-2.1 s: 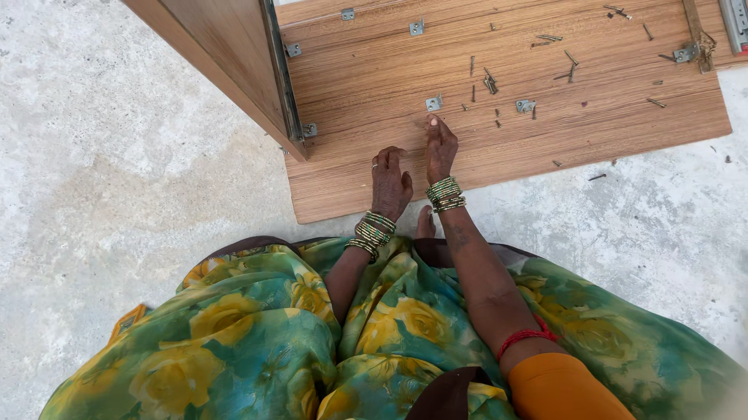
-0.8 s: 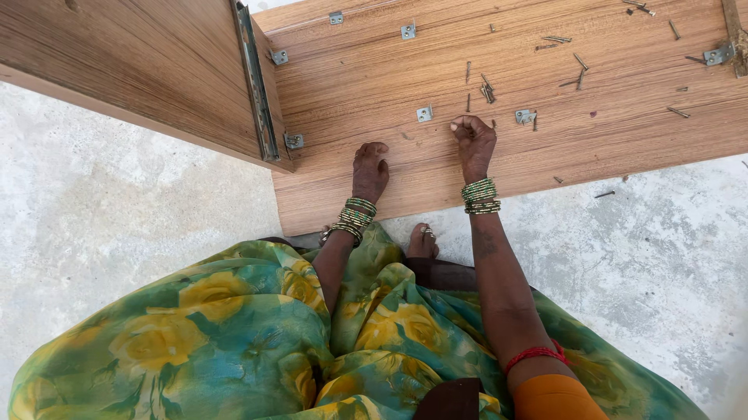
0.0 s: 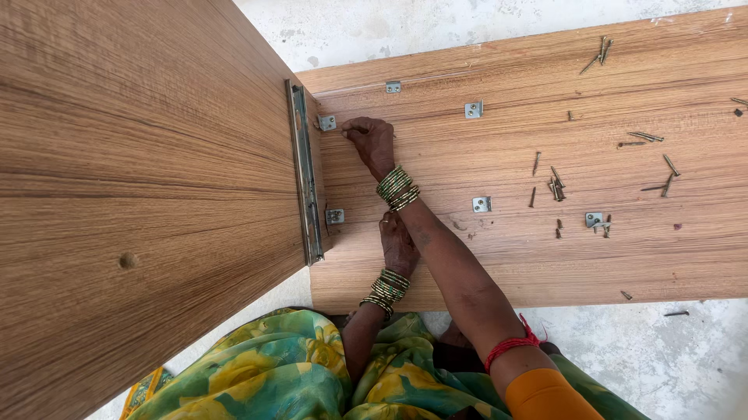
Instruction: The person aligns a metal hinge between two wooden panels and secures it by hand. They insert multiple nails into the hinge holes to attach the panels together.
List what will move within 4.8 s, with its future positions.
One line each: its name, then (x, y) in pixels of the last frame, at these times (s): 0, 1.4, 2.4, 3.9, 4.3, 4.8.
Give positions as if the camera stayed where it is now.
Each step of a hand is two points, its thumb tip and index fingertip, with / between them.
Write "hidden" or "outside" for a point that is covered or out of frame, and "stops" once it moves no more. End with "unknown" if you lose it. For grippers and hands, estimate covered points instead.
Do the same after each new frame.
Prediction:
left hand: (421, 232)/(410, 213) (385, 213)/(382, 200) (382, 211)/(382, 203) (387, 188)/(347, 171) (383, 185)/(345, 169) (378, 190)/(345, 167)
right hand: (344, 131)/(344, 125) (334, 128)/(334, 126) (332, 128)/(331, 125) (344, 139)/(330, 114) (340, 137)/(324, 111) (335, 133)/(330, 116)

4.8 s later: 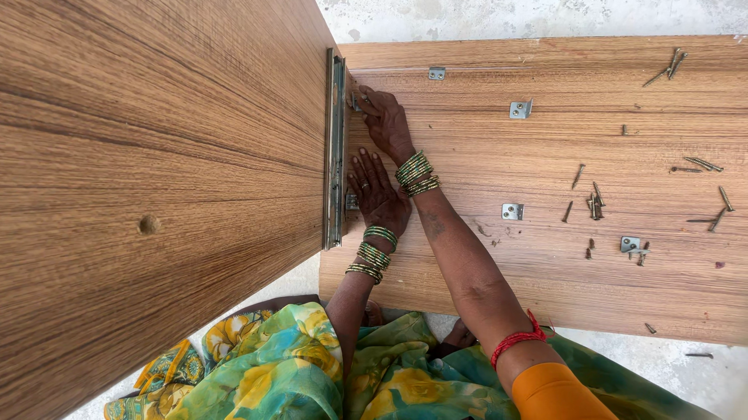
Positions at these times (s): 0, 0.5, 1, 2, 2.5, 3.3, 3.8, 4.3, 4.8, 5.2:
small dark screw: (590, 244) (590, 244) (590, 244) (590, 244) (586, 247) (506, 234) (451, 220) (439, 233) stops
left hand: (401, 182)/(371, 152) (401, 183)/(370, 151) (400, 184)/(370, 154) (414, 206)/(388, 173) (425, 226)/(409, 195) (429, 226)/(414, 194) (432, 228)/(430, 208) (433, 234)/(435, 229) (427, 237)/(433, 224) (435, 242)/(431, 225)
right hand: (366, 112)/(364, 92) (364, 117)/(358, 83) (363, 122)/(359, 79) (560, 218)/(555, 206) (584, 253)/(598, 247) (521, 233)/(510, 227) (465, 217)/(455, 215) (447, 236)/(442, 233) (448, 243)/(442, 231) (442, 237)/(438, 230)

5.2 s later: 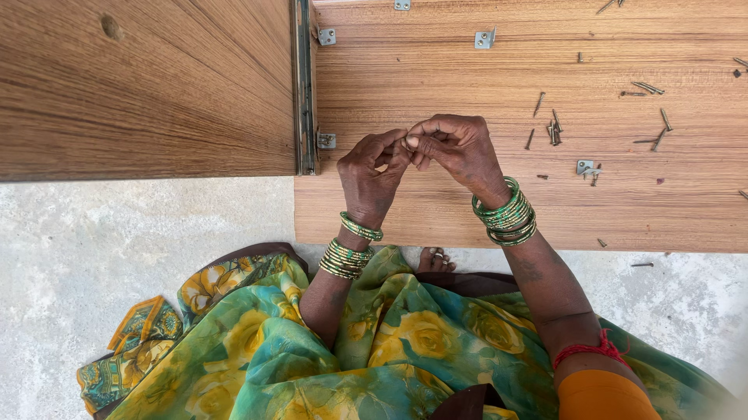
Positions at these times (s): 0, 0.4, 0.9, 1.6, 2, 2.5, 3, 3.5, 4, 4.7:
small dark screw: (406, 139) (408, 140) (404, 141) (403, 141) (404, 142) (404, 141) (399, 141) (392, 146) (343, 44) (328, 37)
left hand: (408, 145)/(403, 127) (403, 144)/(403, 130) (398, 140)/(399, 132) (399, 143)/(400, 132) (402, 148)/(400, 135) (404, 152)/(395, 137) (404, 153)/(396, 139) (392, 153)/(390, 145) (378, 140)/(377, 133) (352, 169)/(346, 177)
right hand: (414, 141)/(410, 136) (419, 139)/(413, 136) (411, 144)/(405, 136) (414, 140)/(411, 133) (415, 139)/(409, 133) (414, 140)/(406, 138) (411, 141)/(407, 139) (397, 145)/(397, 141) (348, 47)/(347, 43) (334, 35)/(330, 33)

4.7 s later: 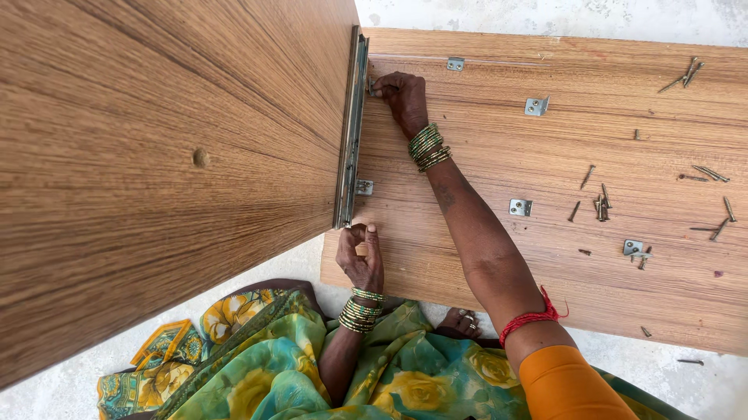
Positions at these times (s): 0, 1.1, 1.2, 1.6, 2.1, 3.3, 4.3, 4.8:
wooden panel with metal drawer slide: (173, 149) (173, 149) (169, 143) (166, 134) (222, 103) (273, 117) (285, 118) (280, 151)
left hand: (373, 226)/(366, 232) (352, 231)/(302, 218) (342, 223)/(303, 213) (335, 218)/(312, 212) (335, 215)/(317, 213) (340, 208)/(319, 193) (339, 200)/(331, 196) (328, 200)/(304, 183)
right hand: (379, 87)/(374, 85) (384, 105)/(377, 90) (380, 114)/(374, 99) (374, 119)/(368, 103) (376, 131)/(377, 105) (230, 263)/(269, 194) (279, 216)/(282, 186) (292, 248)/(299, 183)

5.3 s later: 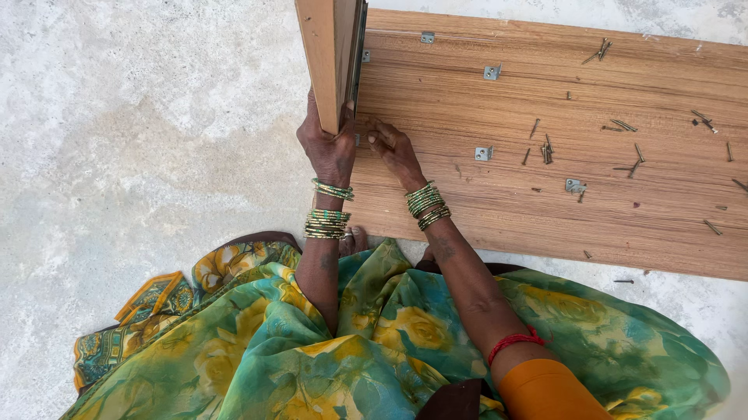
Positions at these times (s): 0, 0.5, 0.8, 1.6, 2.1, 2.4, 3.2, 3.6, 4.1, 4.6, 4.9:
wooden panel with metal drawer slide: (331, 56) (305, 55) (320, 63) (320, 62) (311, 62) (303, 61) (307, 57) (298, 55) (258, 57) (243, 62) (244, 68)
left hand: (350, 102)/(323, 80) (337, 104)/(327, 107) (341, 112)/(330, 107) (347, 107)/(336, 111) (348, 107)/(338, 118) (347, 107)/(338, 117) (351, 111)/(342, 120) (353, 102)/(346, 113) (343, 103)/(343, 124) (341, 106)/(337, 117) (321, 104)/(323, 118)
right hand: (368, 138)/(367, 118) (378, 133)/(369, 122) (365, 144)/(362, 137) stops

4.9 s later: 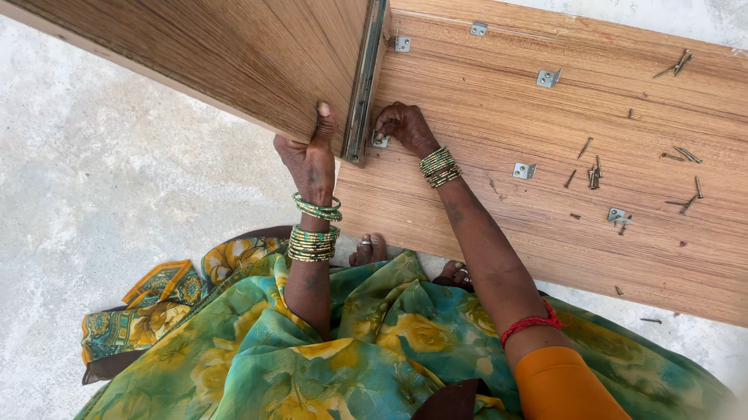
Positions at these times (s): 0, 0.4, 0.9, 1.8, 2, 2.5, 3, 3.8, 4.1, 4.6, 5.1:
wooden panel with metal drawer slide: (243, 61) (263, 61) (267, 63) (282, 69) (293, 68) (295, 73) (304, 77) (302, 79) (298, 79) (308, 77) (301, 69)
right hand: (377, 132)/(378, 128) (376, 133)/(372, 127) (377, 129)/(374, 127) (377, 134)/(378, 127) (378, 138)/(373, 130) (372, 148)/(374, 140) (370, 144)/(368, 138) (367, 147)/(368, 143) stops

